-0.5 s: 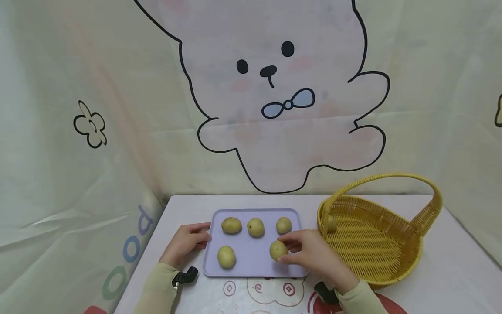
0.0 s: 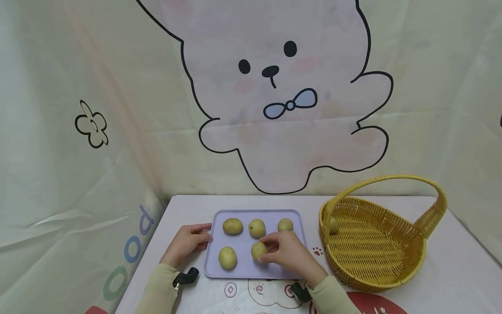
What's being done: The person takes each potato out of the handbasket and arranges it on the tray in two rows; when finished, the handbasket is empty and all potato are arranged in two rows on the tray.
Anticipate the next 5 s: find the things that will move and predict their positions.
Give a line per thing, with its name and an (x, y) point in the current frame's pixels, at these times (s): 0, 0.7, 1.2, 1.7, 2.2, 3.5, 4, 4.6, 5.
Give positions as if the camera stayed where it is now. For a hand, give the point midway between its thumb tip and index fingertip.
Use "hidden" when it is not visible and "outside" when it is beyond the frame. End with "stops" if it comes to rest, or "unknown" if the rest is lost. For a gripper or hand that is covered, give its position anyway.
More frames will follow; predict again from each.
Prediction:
right hand: (261, 254) (257, 257) (259, 256) (259, 256) (261, 254) (347, 230) (342, 223) (335, 223) (334, 224)

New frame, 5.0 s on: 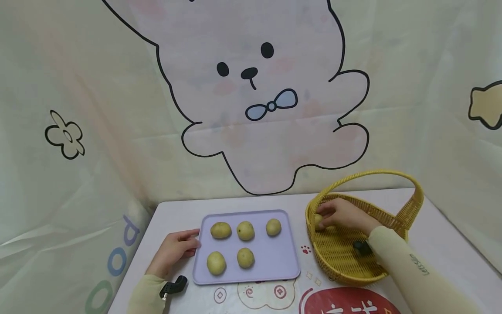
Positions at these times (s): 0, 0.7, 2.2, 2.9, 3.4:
small yellow potato: (318, 222) (324, 223) (271, 256) stops
right hand: (320, 222) (328, 225) (275, 257) stops

